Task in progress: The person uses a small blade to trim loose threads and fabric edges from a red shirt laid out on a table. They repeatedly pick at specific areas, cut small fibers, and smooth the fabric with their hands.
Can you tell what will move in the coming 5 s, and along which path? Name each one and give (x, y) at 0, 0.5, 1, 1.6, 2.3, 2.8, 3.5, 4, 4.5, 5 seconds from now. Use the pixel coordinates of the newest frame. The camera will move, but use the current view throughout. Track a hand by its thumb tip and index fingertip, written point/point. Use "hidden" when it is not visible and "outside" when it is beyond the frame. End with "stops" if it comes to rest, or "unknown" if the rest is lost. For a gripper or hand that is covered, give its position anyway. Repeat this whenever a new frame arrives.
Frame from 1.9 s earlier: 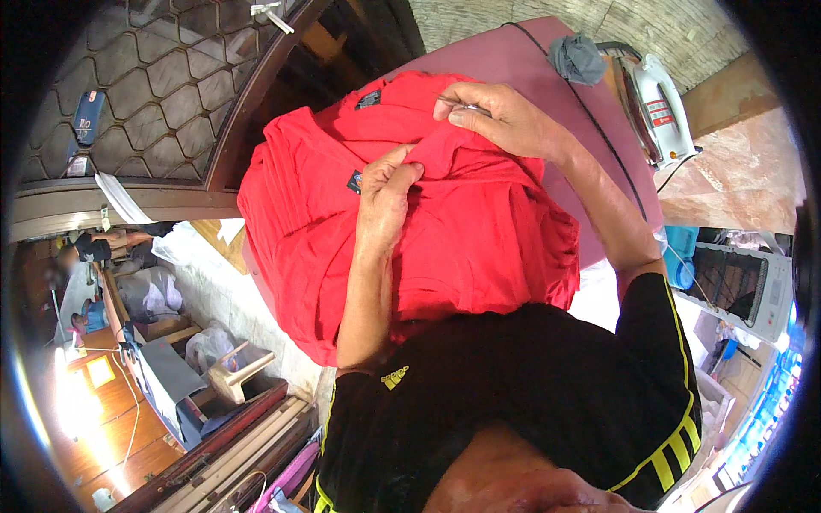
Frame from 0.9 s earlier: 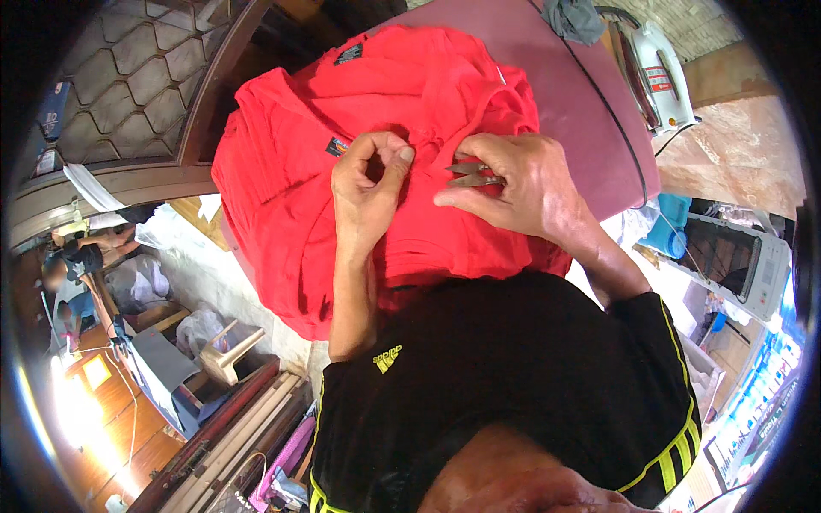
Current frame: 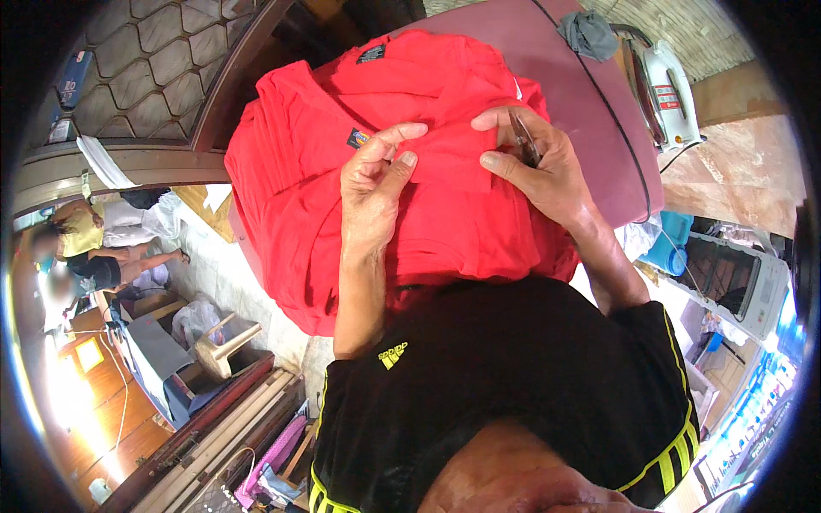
small metal thread snips: (523, 137) (444, 157) (464, 130) (543, 156) (540, 206) (611, 250) (496, 183) (390, 186) (283, 201) (276, 204)
red shirt: (423, 212) (410, 215) (416, 217) (345, 210) (388, 202) (389, 211) (395, 232) (362, 259) (347, 251) (355, 245)
left hand: (414, 160)/(417, 130) (425, 163)/(426, 129) (441, 156)/(442, 138) (446, 196)/(441, 171) (305, 121)/(318, 94) (271, 255)/(267, 240) (345, 264)/(336, 256) (304, 257)/(290, 268) (297, 242)/(279, 235) (287, 232)/(280, 223)
right hand: (482, 165)/(481, 129) (439, 158)/(437, 141) (468, 140)/(459, 118) (520, 172)/(506, 153) (523, 209)/(514, 193) (576, 261)/(570, 248) (469, 190)/(465, 183) (378, 208)/(368, 200) (285, 202)/(268, 203) (283, 201)/(259, 200)

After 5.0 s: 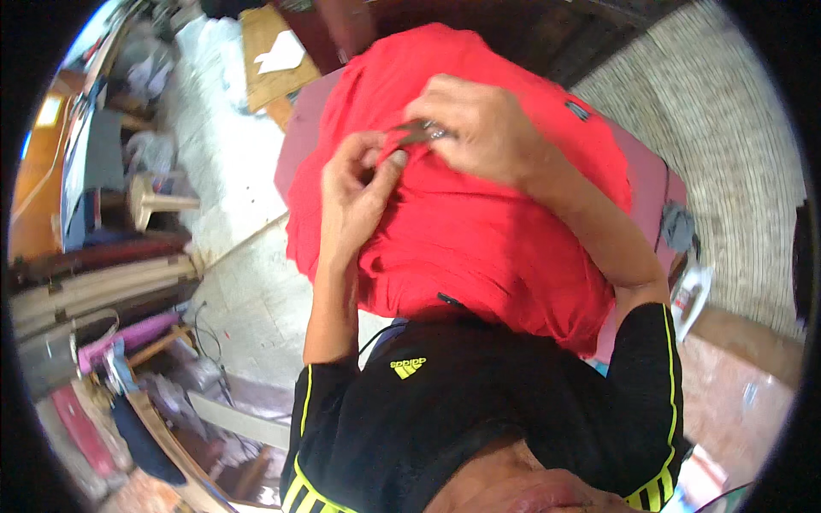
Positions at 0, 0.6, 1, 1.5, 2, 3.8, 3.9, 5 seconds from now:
small metal thread snips: (421, 132) (598, 294) (562, 325) (555, 292) (558, 293) (555, 306) (555, 309) (614, 245)
red shirt: (443, 231) (485, 249) (503, 267) (509, 253) (498, 253) stops
red shirt: (545, 115) (545, 115) (545, 115) (545, 115) (545, 115) (545, 115) (545, 115) (565, 161)
left hand: (389, 162)/(389, 147) (345, 228)/(372, 214) (380, 236)/(401, 220) (561, 289)/(581, 256) (564, 425)/(585, 425) (559, 425)/(568, 405) (556, 431)/(565, 410) (527, 102)/(525, 89)
right hand: (427, 137)/(411, 112) (607, 306)/(608, 280) (556, 323)/(569, 319) (550, 294)/(558, 291) (552, 294)/(559, 291) (552, 304)/(559, 294) (550, 308)/(559, 297) (601, 248)/(615, 235)

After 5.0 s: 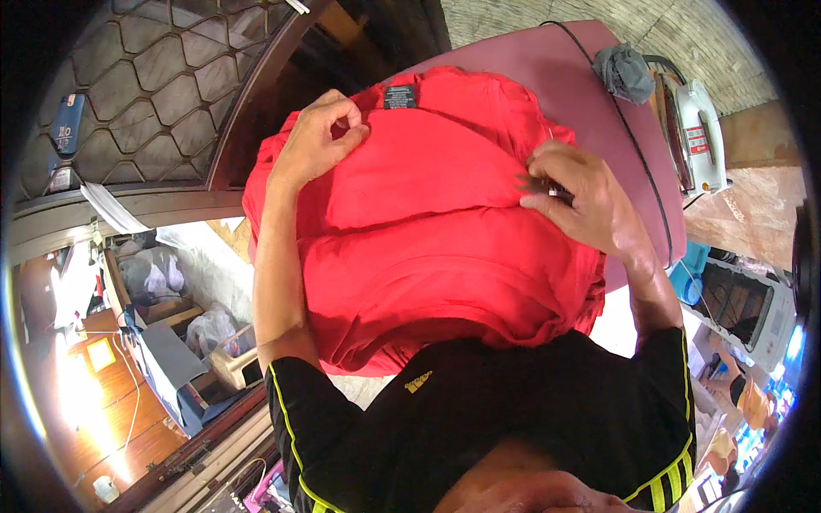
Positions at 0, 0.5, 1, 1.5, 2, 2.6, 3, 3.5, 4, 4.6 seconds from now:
small metal thread snips: (544, 187) (549, 183) (454, 158) (498, 64) (470, 67) (547, 95) (548, 86) (543, 82) (574, 219) (550, 266)
red shirt: (423, 160) (412, 167) (409, 178) (426, 157) (422, 160) (452, 152) (459, 155) (465, 168) (472, 259) (427, 278)
left hand: (367, 131)/(356, 122) (339, 131)/(333, 122) (314, 140)/(323, 98) (369, 100)/(373, 78) (382, 101)/(383, 95) (416, 100)/(414, 84) (470, 80)/(457, 71) (455, 111)/(468, 39) (433, 265)/(450, 202) (488, 299)/(493, 298)
right hand: (530, 204)/(538, 176) (526, 202)/(521, 176) (462, 181)/(441, 173) (480, 65)/(480, 53) (454, 73)/(453, 86) (523, 96)/(537, 84) (523, 94)/(533, 76) (515, 100)/(510, 80) (551, 246)/(530, 214) (544, 279)/(520, 249)

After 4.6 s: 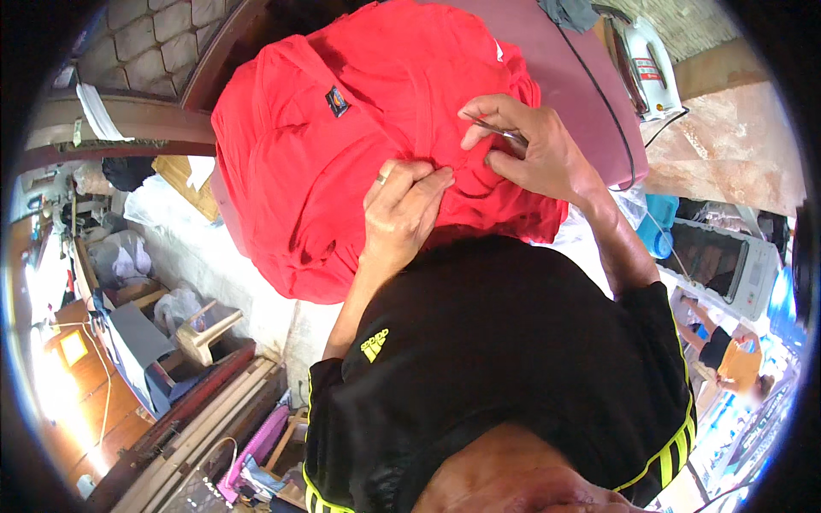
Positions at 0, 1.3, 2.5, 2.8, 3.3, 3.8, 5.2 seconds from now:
small metal thread snips: (500, 131) (520, 144) (495, 136) (481, 159) (465, 185) (462, 184) (458, 182)
red shirt: (378, 147) (380, 163) (373, 163) (377, 167) stops
left hand: (444, 181)/(447, 171) (461, 180)/(452, 165) (470, 207)/(431, 194) (444, 185)/(443, 182) (450, 201)/(447, 197) (438, 198)/(434, 201) (437, 201)/(438, 197)
right hand: (497, 149)/(468, 112) (498, 169)/(483, 142) (490, 150)/(477, 129) (486, 176)/(476, 150) (492, 186)/(474, 175) (485, 190)/(468, 172) (484, 188)/(462, 172)

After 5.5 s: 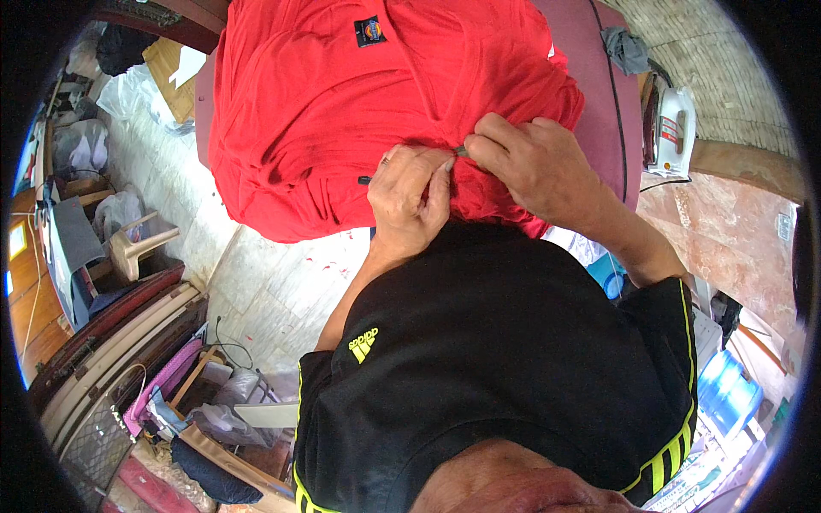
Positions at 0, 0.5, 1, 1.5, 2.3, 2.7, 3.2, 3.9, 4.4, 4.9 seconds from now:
small metal thread snips: (463, 151) (498, 131) (449, 136) (455, 141) (463, 115) (440, 118) (440, 114) (475, 88) (491, 94) (478, 110)
red shirt: (387, 109) (376, 100) (373, 103) (371, 102) (368, 96) (365, 97) (365, 96) (368, 99) (384, 80) (393, 83)
left hand: (441, 166)/(445, 159) (448, 133)/(440, 120) (419, 145)/(423, 150) (406, 146)/(408, 149) (415, 120)/(415, 118) (415, 117)/(413, 118) (414, 116)/(412, 117) (392, 191)/(380, 154) (451, 120)/(441, 99) (437, 115)/(435, 116)
right hand: (490, 166)/(478, 148) (502, 144)/(495, 127) (469, 152)/(465, 132) (475, 152)/(464, 132) (468, 130)/(463, 108) (453, 129)/(458, 111) (451, 126)/(458, 108) (470, 103)/(444, 65) (484, 104)/(479, 74) (487, 126)/(493, 109)

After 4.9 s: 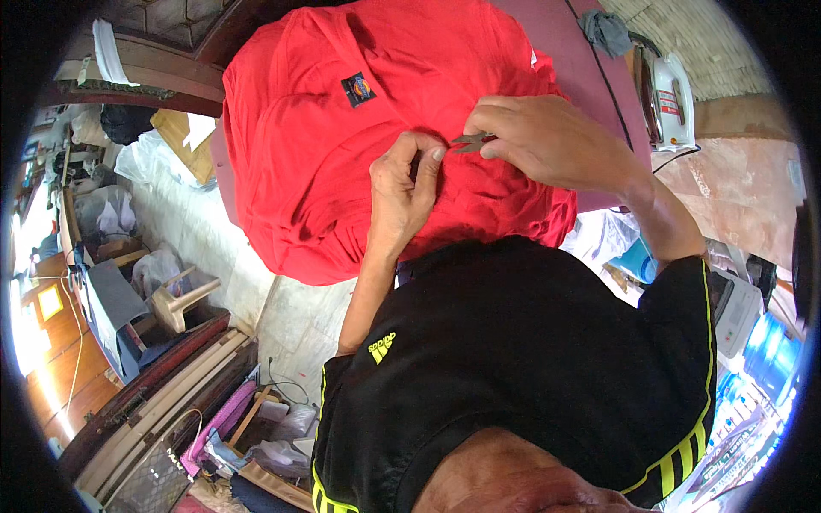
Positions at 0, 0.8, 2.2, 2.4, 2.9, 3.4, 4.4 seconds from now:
small metal thread snips: (472, 141) (462, 141) (502, 121) (484, 129) (468, 131) (503, 127) (484, 87)
red shirt: (391, 128) (382, 134) (391, 121) (391, 119) (388, 124) (389, 120) (382, 110)
left hand: (438, 151)/(436, 151) (414, 144)/(417, 148) (454, 135)/(453, 131) (439, 133)/(437, 130) (427, 137)/(428, 140) (453, 157)/(447, 119) (451, 119)/(451, 108)
right hand: (484, 155)/(486, 137) (479, 148)/(475, 133) (502, 141)/(496, 110) (496, 140)/(490, 122) (486, 141)/(477, 126) (513, 126)/(488, 112) (459, 100)/(467, 101)

